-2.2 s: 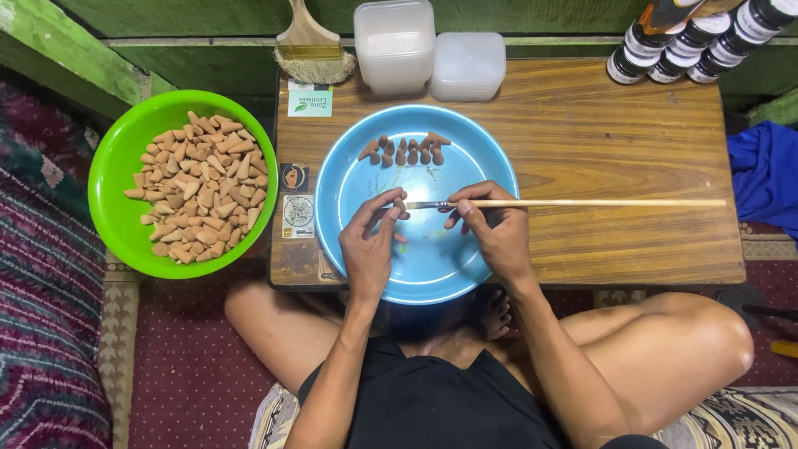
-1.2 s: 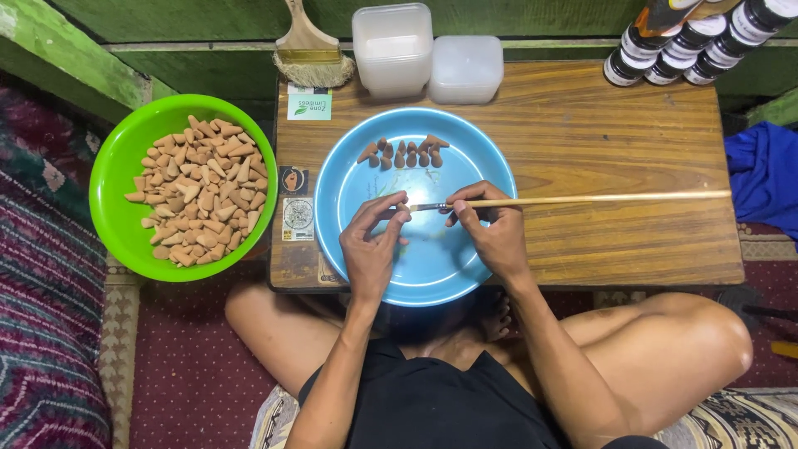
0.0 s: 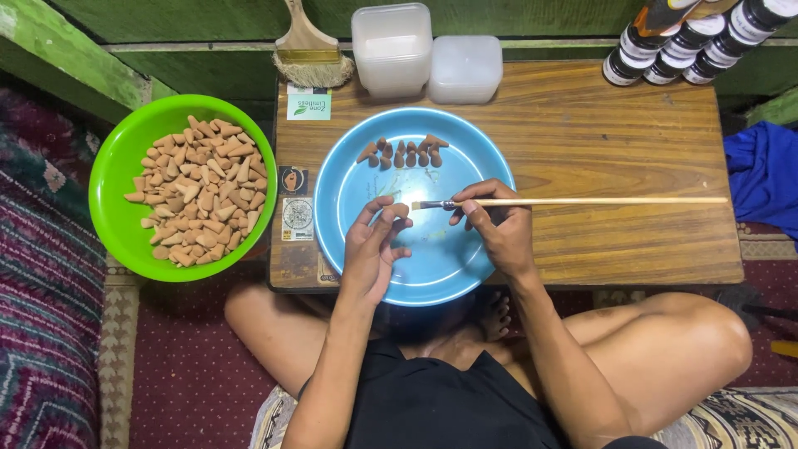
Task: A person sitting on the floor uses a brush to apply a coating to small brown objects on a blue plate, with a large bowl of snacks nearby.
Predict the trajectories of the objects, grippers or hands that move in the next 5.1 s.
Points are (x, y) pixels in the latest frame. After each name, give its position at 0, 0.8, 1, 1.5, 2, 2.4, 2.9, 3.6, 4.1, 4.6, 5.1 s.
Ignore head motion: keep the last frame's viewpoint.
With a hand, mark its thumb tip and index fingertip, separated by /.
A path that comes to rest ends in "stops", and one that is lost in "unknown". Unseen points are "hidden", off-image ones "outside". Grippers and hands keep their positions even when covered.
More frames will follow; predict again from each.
long thin wooden paintbrush: (569, 201) (564, 201) (550, 204) (557, 200) (558, 202) (561, 199) (557, 197) (559, 206) (578, 206) (562, 209) (556, 220)
left hand: (389, 211)/(390, 199) (379, 207)/(395, 213) (381, 206)/(401, 219) (371, 200)/(392, 225) (371, 197)/(387, 229) (376, 201)/(396, 223) (391, 210)/(401, 208) (398, 213)/(389, 198) (395, 207)/(389, 193) (392, 208)/(387, 191) (401, 212)/(391, 194)
right hand: (465, 201)/(459, 201) (467, 204)/(459, 200) (453, 212)/(445, 209) (457, 208)/(448, 208) (457, 213)/(450, 210) (466, 205)/(456, 203) (459, 205)/(452, 203) stops

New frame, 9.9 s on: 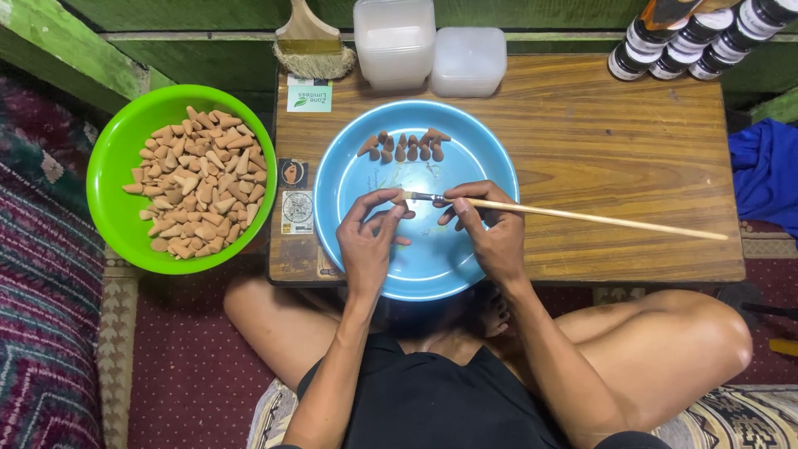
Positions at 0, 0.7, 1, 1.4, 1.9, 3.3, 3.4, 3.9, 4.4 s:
long thin wooden paintbrush: (565, 216) (569, 211) (577, 206) (566, 211) (565, 208) (573, 206) (570, 211) (572, 208) (634, 140)
small brown cone: (399, 197) (400, 199) (399, 200) (397, 196) (399, 196) (397, 201) (403, 204) (403, 199) (441, 146)
left hand: (401, 206)/(398, 190) (400, 205)/(394, 188) (405, 208)/(397, 190) (398, 204)/(394, 186) (403, 206)/(396, 185) (399, 206)/(393, 186) (410, 213)/(403, 195) (407, 203)/(405, 188) (444, 156)/(445, 143)
right hand: (457, 198)/(449, 195) (461, 196)/(453, 196) (460, 199)/(452, 200) (462, 196)/(452, 196) (457, 196)/(449, 197) (459, 199)/(451, 202) (465, 198)/(455, 197) (459, 199)/(452, 199) (498, 147)/(497, 143)

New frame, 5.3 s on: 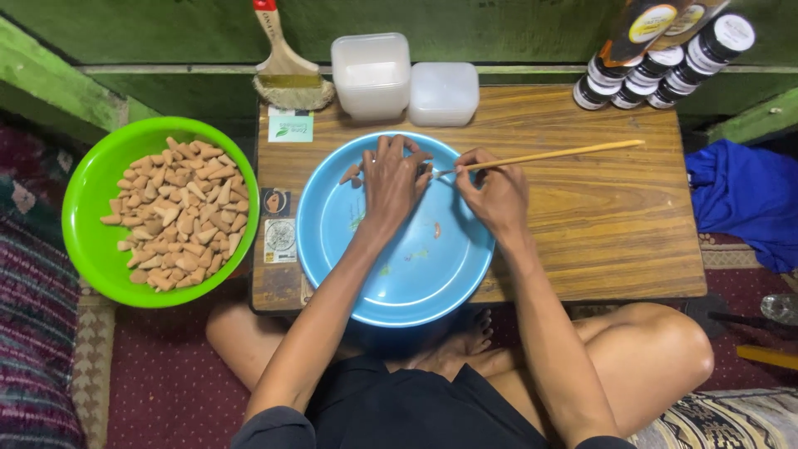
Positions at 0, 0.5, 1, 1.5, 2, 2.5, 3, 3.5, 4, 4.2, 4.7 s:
long thin wooden paintbrush: (539, 157) (494, 154) (287, 142) (369, 137) (553, 223) (564, 248) (550, 250) (534, 251) (550, 244) (533, 245) (550, 237)
small brown cone: hidden hidden hidden (237, 191) (383, 222) (408, 240) (386, 247) stops
left hand: (427, 175)/(429, 162) (339, 185)/(331, 190) (228, 209)/(223, 197) (240, 205)/(223, 188) (390, 232)/(386, 213) (409, 246)/(404, 228) (384, 249)/(386, 229) (393, 249)/(391, 229) (390, 250)/(385, 229) stops
right hand: (458, 173)/(456, 169) (388, 177)/(387, 174) (228, 188)/(232, 186) (274, 174)/(272, 177) (453, 212)/(445, 211) (467, 238)/(457, 238) (445, 241)/(439, 241) stops

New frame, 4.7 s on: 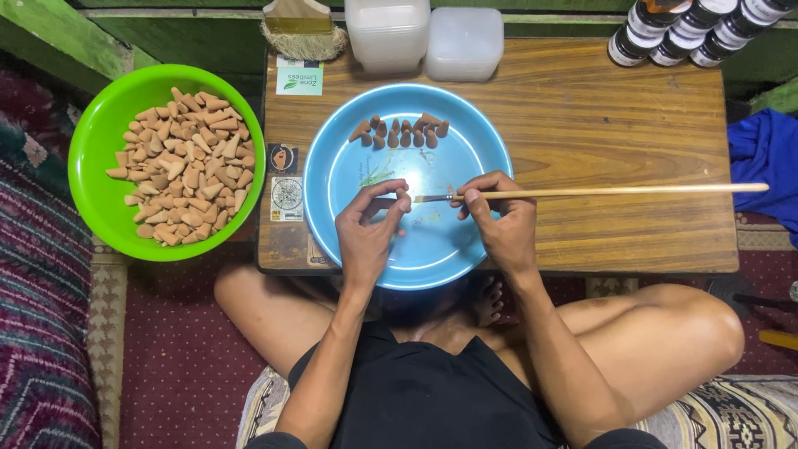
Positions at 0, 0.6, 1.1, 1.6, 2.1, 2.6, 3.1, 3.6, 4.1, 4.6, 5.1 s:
long thin wooden paintbrush: (590, 191) (575, 197) (588, 193) (576, 200) (588, 193) (585, 199) (576, 199) (591, 198) (575, 197) (570, 186) (580, 198)
left hand: (410, 201)/(404, 182) (406, 198)/(405, 180) (411, 201)/(405, 184) (415, 202)/(409, 183) (410, 199)/(405, 179) (405, 200)/(406, 183) (411, 199)/(406, 182) (395, 194)/(390, 170) (394, 192)/(400, 184) (391, 191)/(409, 213) (386, 190)/(408, 214)
right hand: (468, 189)/(463, 194) (464, 190)/(458, 194) (475, 188)/(467, 193) (473, 187)/(464, 190) (470, 191)/(462, 194) (476, 185)/(466, 190) (470, 187)/(462, 191) (480, 186)/(471, 189) (476, 195)/(466, 191) (478, 194)/(467, 194) (483, 198)/(473, 195)

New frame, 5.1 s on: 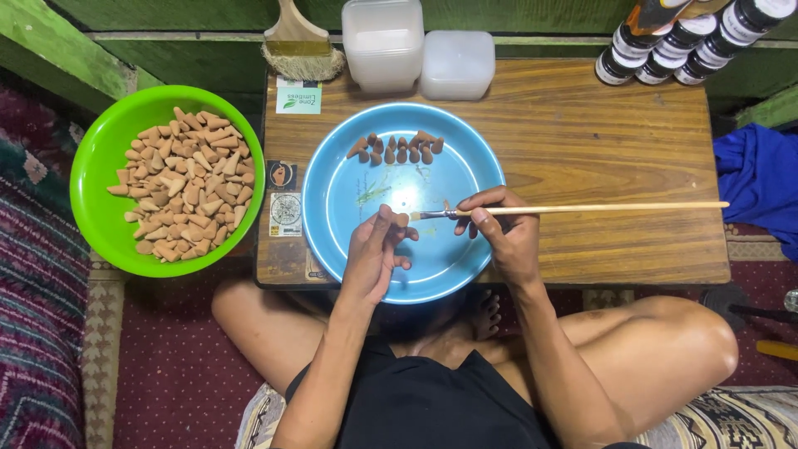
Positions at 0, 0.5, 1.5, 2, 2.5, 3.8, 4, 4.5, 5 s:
long thin wooden paintbrush: (569, 208) (573, 172) (520, 87) (333, 102) (273, 111) (353, 120) (444, 147) (561, 208) (557, 212)
small brown cone: (399, 220) (389, 172) (377, 137) stops
small brown cone: hidden hidden hidden hidden hidden (228, 205) (283, 196) (392, 207) (393, 214)
left hand: (381, 203)/(403, 225) (391, 172)/(388, 164) (366, 123)/(366, 110) (186, 194)/(190, 181) (200, 206)/(203, 192) (246, 213)/(227, 202) (298, 205)/(288, 189) (392, 211)/(387, 197) (391, 220)/(393, 204)
right hand: (476, 209)/(466, 206) (457, 170)/(454, 166) (404, 108)/(397, 104) (250, 165)/(249, 164) (215, 175)/(214, 173) (256, 173)/(252, 173) (334, 179)/(330, 177) (450, 208)/(447, 209) (454, 208)/(449, 211)

